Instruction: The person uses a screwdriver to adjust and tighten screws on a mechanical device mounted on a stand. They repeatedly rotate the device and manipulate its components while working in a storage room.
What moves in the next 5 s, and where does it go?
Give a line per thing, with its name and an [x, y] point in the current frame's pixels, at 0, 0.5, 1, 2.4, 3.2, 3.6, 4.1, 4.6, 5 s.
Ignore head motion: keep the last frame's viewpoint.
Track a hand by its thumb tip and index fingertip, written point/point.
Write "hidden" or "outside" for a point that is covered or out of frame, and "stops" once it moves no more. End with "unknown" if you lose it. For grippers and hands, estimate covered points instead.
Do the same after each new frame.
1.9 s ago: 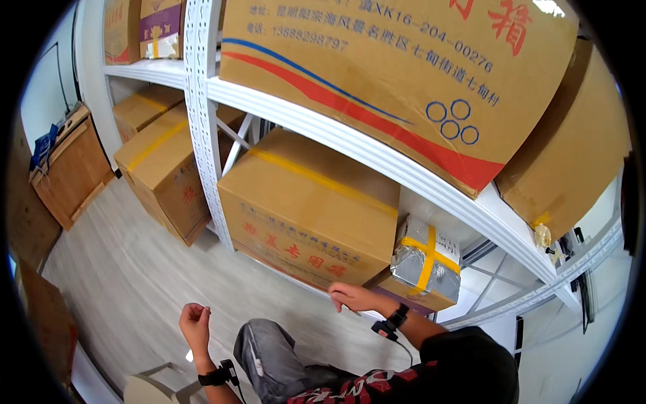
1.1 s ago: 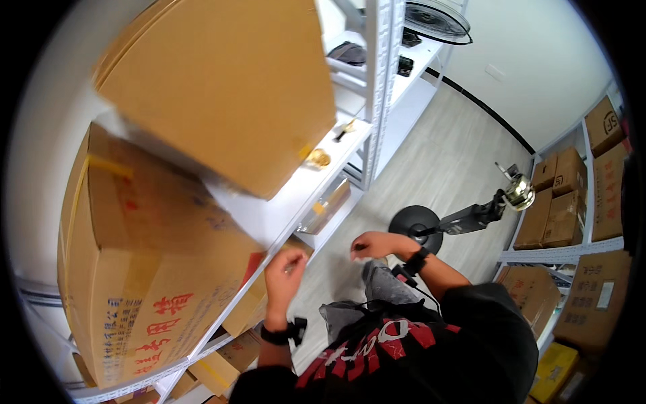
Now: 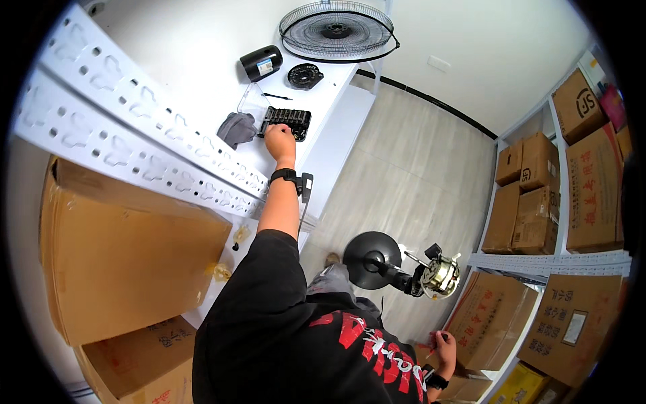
red and black screwdriver: [442, 337] [455, 340] [472, 330] [481, 316] [479, 291] [474, 298] [472, 295] [459, 290] [471, 295]
metal fan motor on black stand: [440, 276] [440, 276] [440, 276] [439, 268] [431, 267] [426, 266] [425, 263] [430, 264] [437, 266]
left hand: [286, 129]/[286, 129] [280, 124]/[280, 122] [370, 202]/[373, 198] [435, 290]/[435, 265] [425, 277]/[420, 257] [425, 289]/[419, 268] [412, 287]/[406, 277] [424, 268]/[432, 253] [432, 288]/[431, 275]
right hand: [437, 331]/[432, 334] [457, 330]/[452, 334] [479, 325]/[474, 326] [488, 325]/[491, 322] [488, 299]/[481, 293] [485, 302]/[477, 296] [479, 302]/[474, 292] [468, 299]/[466, 289] [475, 308]/[474, 297]

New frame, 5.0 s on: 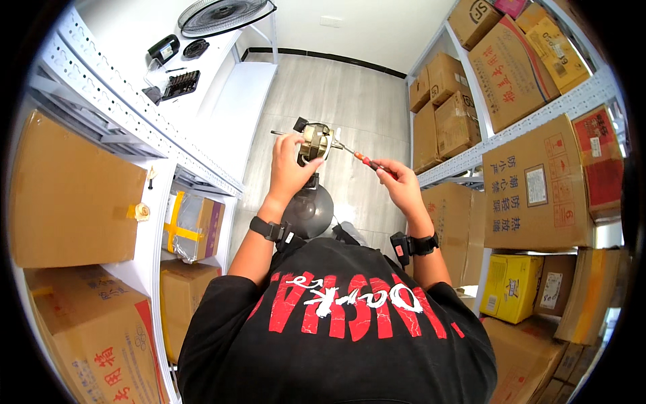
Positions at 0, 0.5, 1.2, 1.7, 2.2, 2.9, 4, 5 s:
red and black screwdriver: [366, 161] [351, 171] [367, 167] [352, 158] [351, 160] [357, 158] [347, 165] [347, 166]
left hand: [318, 161]/[305, 143] [309, 159]/[307, 154] [314, 173]/[317, 163] [317, 177]/[324, 161] [318, 179]/[327, 162] [308, 148]/[310, 138] stops
right hand: [377, 173]/[373, 164] [363, 182]/[360, 173] [378, 179]/[374, 170] [362, 169]/[361, 158] [363, 170]/[361, 160] [369, 163]/[365, 162] [349, 170]/[355, 176] [348, 174]/[357, 174]

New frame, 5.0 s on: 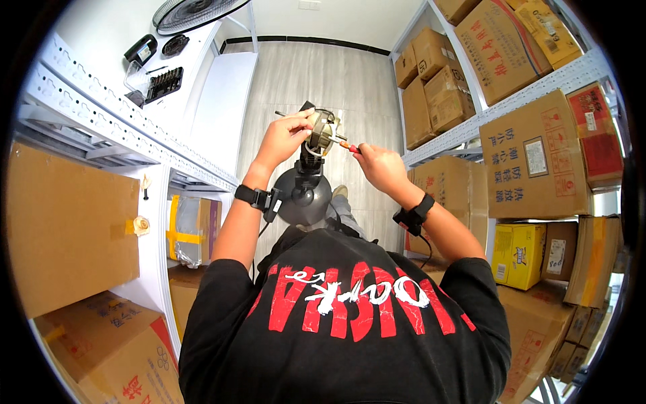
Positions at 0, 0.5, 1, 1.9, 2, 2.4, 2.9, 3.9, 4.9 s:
red and black screwdriver: [353, 148] [345, 155] [343, 160] [343, 157] [342, 157] hidden hidden [339, 143] [342, 145]
left hand: [307, 132]/[310, 127] [298, 133]/[298, 131] [329, 140]/[338, 149] [330, 129]/[339, 141] [330, 129]/[339, 142] [333, 127]/[341, 142] [338, 123]/[341, 144] [328, 128]/[340, 143] [336, 133]/[345, 141]
right hand: [356, 157]/[364, 155] [355, 157]/[343, 164] [345, 150]/[332, 164] [339, 148]/[344, 158] [338, 147]/[342, 157] [338, 144]/[341, 157] [344, 148]/[352, 151] [341, 145]/[345, 159] [345, 147]/[350, 153]

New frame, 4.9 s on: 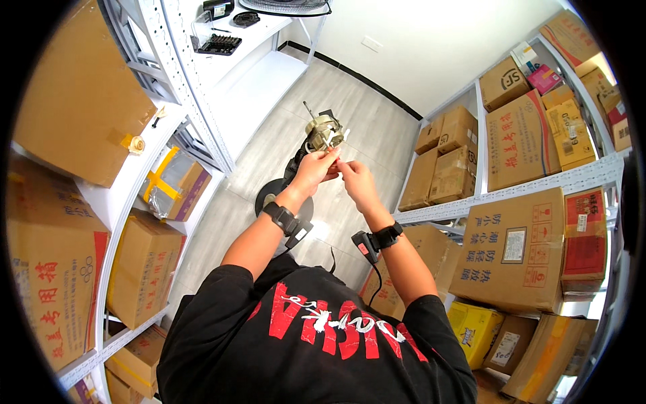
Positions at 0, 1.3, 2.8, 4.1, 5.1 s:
red and black screwdriver: [337, 162] [347, 168] [354, 162] [352, 164] [363, 171]
metal fan motor on black stand: [325, 132] [331, 145] stops
left hand: [336, 148]/[340, 159] [318, 135]/[319, 134] [318, 135]/[317, 133] [311, 128]/[311, 128] [306, 120]/[306, 120]
right hand: [339, 165]/[341, 172] [346, 176]/[354, 176] [353, 167]/[360, 165] [354, 171]/[359, 166] [361, 177]/[367, 173]

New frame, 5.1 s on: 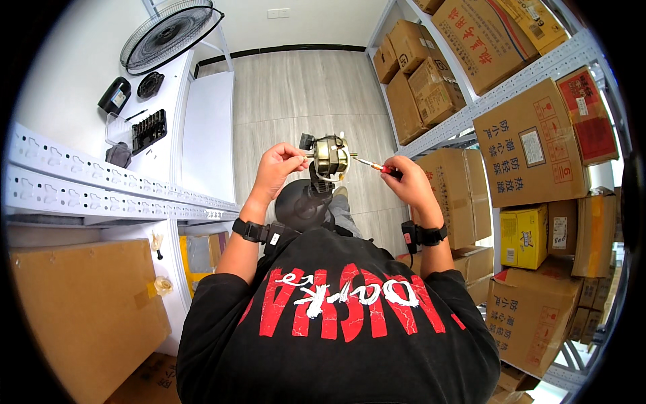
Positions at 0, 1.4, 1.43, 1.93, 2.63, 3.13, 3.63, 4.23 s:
red and black screwdriver: [384, 169] [357, 162] [356, 163] [373, 151] [343, 146] [406, 119] [430, 139] [426, 129]
left hand: [299, 156]/[300, 156] [281, 161]/[283, 159] [280, 162]/[282, 160] [278, 172]/[277, 165] [327, 167]/[326, 158] [170, 137]/[166, 138] [152, 138]/[150, 139] [155, 137]/[153, 135]
right hand: [385, 176]/[388, 168] [356, 163]/[357, 159] [357, 162]/[357, 158] [364, 156]/[369, 150] [337, 158]/[337, 148] [396, 126]/[398, 123] [422, 145]/[423, 148] [419, 135]/[418, 139]

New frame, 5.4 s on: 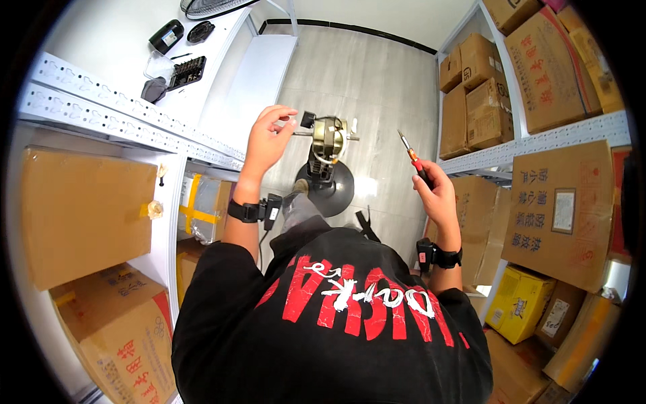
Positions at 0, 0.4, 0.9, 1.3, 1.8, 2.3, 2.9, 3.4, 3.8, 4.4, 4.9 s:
red and black screwdriver: [415, 160] [407, 180] [383, 183] [373, 180] [369, 173] [356, 174] [351, 165] [349, 166] stops
metal fan motor on black stand: [328, 137] [329, 135] [327, 136] [322, 140] [319, 136] [318, 139] stops
left hand: [292, 121]/[294, 112] [337, 153]/[316, 123] [317, 153]/[315, 122] [315, 155]/[315, 126] [316, 142]/[314, 120] [309, 147]/[312, 123] [309, 146]/[307, 119] [309, 146]/[306, 119] [310, 147]/[307, 121] [317, 148]/[307, 122] [306, 147]/[302, 120]
right hand: [415, 176]/[416, 163] [412, 196]/[413, 183] [392, 199]/[391, 186] [381, 195]/[380, 182] [375, 187]/[375, 175] [363, 186]/[363, 176] [356, 179]/[357, 171] [353, 177]/[355, 169] [352, 179]/[354, 170] [355, 175]/[356, 170] [350, 172]/[345, 180]

